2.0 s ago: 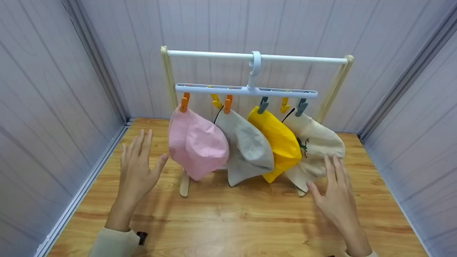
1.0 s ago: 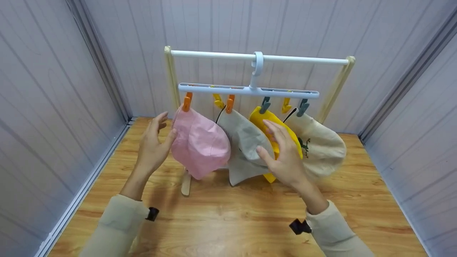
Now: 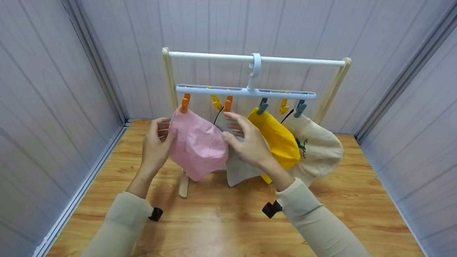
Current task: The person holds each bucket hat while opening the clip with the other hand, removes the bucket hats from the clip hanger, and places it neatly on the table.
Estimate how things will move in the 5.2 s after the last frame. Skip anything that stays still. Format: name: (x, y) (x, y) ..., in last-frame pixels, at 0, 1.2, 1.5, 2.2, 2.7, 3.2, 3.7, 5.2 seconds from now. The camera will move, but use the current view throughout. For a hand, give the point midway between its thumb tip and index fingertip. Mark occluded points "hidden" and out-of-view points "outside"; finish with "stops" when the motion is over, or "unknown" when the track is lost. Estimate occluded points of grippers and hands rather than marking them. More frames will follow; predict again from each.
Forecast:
pink bucket hat: (197, 144) (197, 148) (197, 147) (197, 147) (195, 149) (193, 150) (192, 154) (190, 154)
left hand: (171, 123) (172, 127) (172, 127) (172, 127) (171, 129) (170, 133) (165, 139) (159, 143)
right hand: (221, 122) (187, 105) (184, 100) (182, 99) (184, 98) (184, 98) (183, 98) (221, 123)

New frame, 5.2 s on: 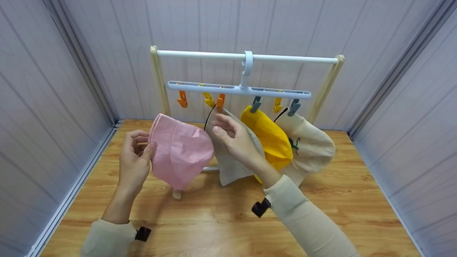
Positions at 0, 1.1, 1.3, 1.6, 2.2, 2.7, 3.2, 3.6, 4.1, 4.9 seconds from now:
pink bucket hat: (179, 150) (177, 149) (178, 149) (177, 149) (174, 151) (163, 154) (155, 159) (150, 166) (147, 171) (144, 186)
left hand: (149, 138) (143, 139) (143, 138) (142, 138) (137, 139) (120, 148) (114, 158) (109, 168) (109, 178) (105, 190)
right hand: (212, 121) (212, 157) (209, 160) (204, 163) (205, 163) (201, 159) (194, 156) (187, 159) (182, 162) (171, 177)

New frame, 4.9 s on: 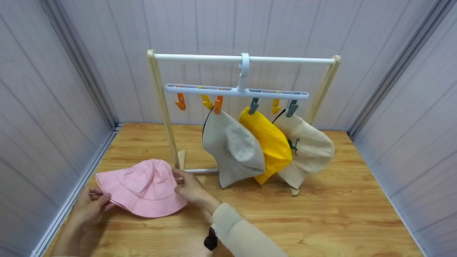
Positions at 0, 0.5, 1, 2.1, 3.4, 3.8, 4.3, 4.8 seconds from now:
pink bucket hat: (144, 188) (144, 194) (143, 192) (139, 192) (131, 192) stops
left hand: (105, 193) (104, 202) (105, 206) unknown
right hand: (171, 179) (175, 186) (173, 184) (168, 183) (230, 120) (233, 115) stops

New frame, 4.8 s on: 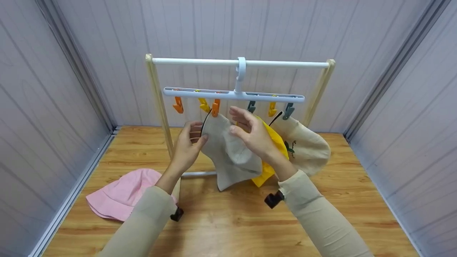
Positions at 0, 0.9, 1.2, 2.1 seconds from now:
right hand: (228, 116) (230, 113) (228, 111) (213, 103)

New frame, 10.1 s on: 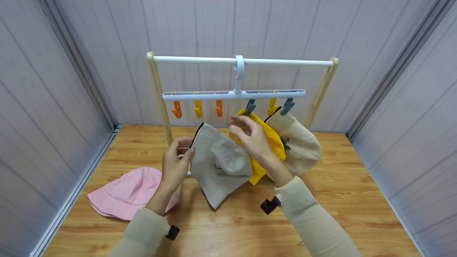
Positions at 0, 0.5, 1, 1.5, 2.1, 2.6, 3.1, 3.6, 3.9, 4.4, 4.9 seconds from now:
gray bucket hat: (218, 164) (218, 164) (215, 165) (215, 165) (214, 165) (212, 165) (210, 171) (203, 177) (200, 181) (198, 186) (198, 194)
left hand: (191, 144) (189, 146) (185, 148) (183, 149) (181, 150) (176, 151) (170, 160) (161, 171) (158, 179) (155, 190) (157, 200)
right hand: (229, 121) (247, 139) (255, 160) (250, 171) (243, 175) (244, 174) (247, 169) (241, 166) (236, 165) (228, 162) (223, 165)

